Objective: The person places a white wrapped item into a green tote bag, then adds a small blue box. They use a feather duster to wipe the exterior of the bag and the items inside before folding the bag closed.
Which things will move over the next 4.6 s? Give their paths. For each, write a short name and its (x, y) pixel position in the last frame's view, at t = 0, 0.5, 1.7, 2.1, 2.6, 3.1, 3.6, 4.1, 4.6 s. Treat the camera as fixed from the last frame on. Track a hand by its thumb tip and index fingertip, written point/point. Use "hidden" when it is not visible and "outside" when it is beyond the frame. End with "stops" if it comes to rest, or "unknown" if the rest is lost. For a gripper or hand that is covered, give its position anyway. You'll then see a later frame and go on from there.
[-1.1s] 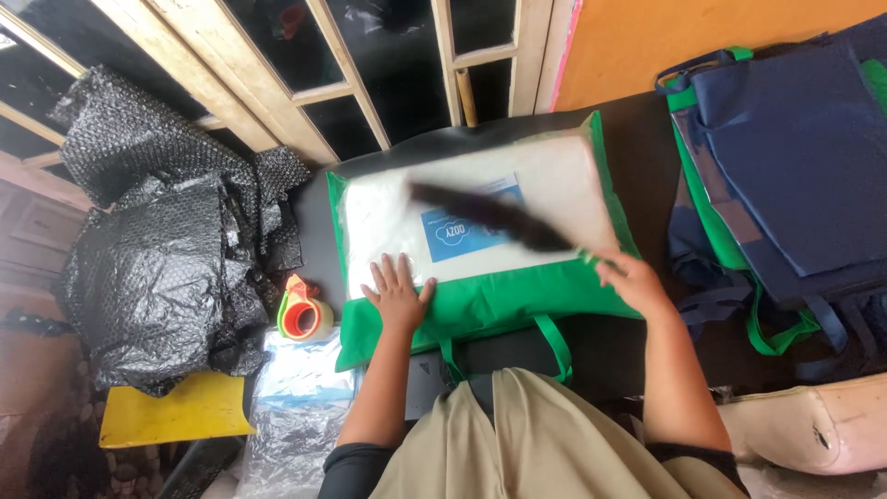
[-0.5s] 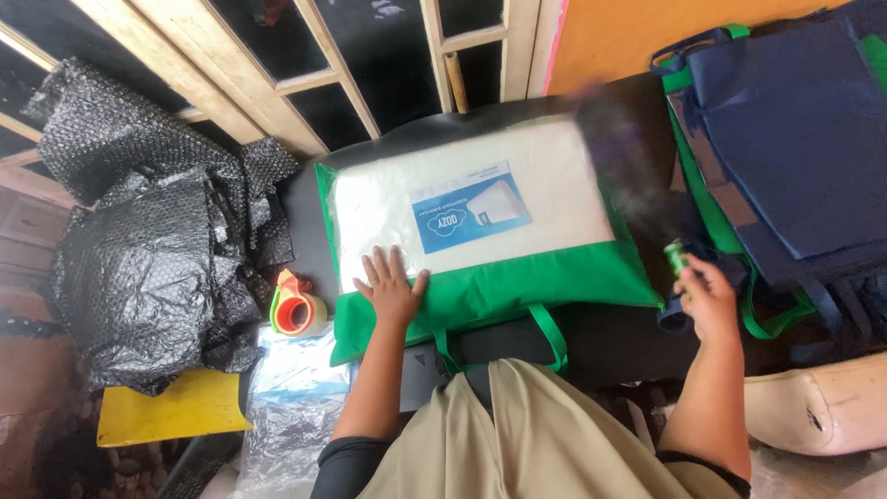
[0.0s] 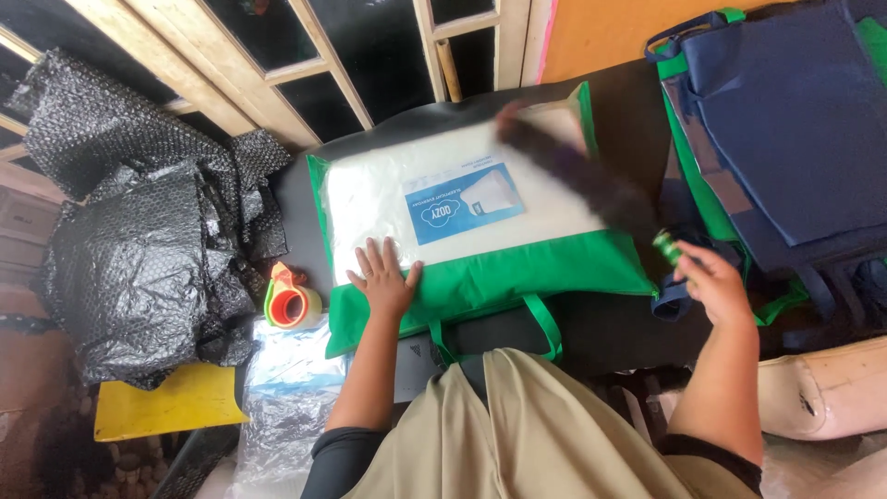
green tote bag with white pillow inside: (468, 222) (468, 222) (512, 244) (471, 204) (467, 210) stops
feather duster with green handle: (593, 187) (571, 200) hidden (743, 191) (730, 189) (682, 176) (678, 175) (420, 288) (389, 298)
left hand: (419, 263)/(386, 239) (412, 278)/(384, 251) (255, 278)/(252, 254) (374, 302)/(340, 294) (371, 326)/(333, 324) (427, 309)/(395, 283) (428, 310)/(397, 283) (428, 312)/(413, 315) (424, 330)/(403, 321)
right hand: (681, 259)/(678, 242) (665, 267)/(665, 251) (722, 174)/(753, 138) (603, 260)/(629, 226) (726, 280)/(746, 277) (681, 251)/(705, 250) (655, 246)/(666, 258) (503, 278)/(504, 260) (478, 291)/(478, 276)

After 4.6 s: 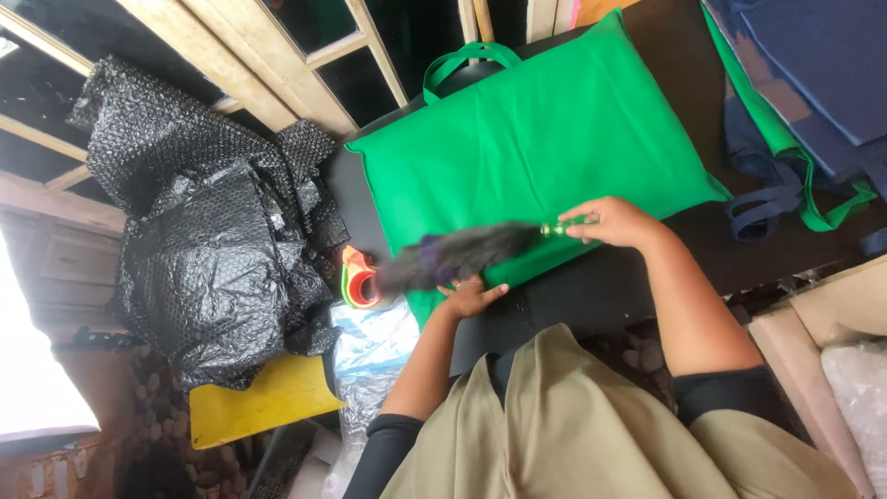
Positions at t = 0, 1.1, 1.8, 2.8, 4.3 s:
feather duster with green handle: (482, 252) (568, 129) (556, 139) (634, 107) (865, 44)
left hand: (510, 287)/(479, 286) (510, 265)/(464, 245) (561, 247)/(521, 217) (558, 248)/(518, 219) (447, 278)/(419, 288)
right hand: (568, 233)/(563, 220) (655, 180)/(650, 164) (668, 176)/(653, 157) (755, 171)/(744, 150) (703, 199)/(686, 187)

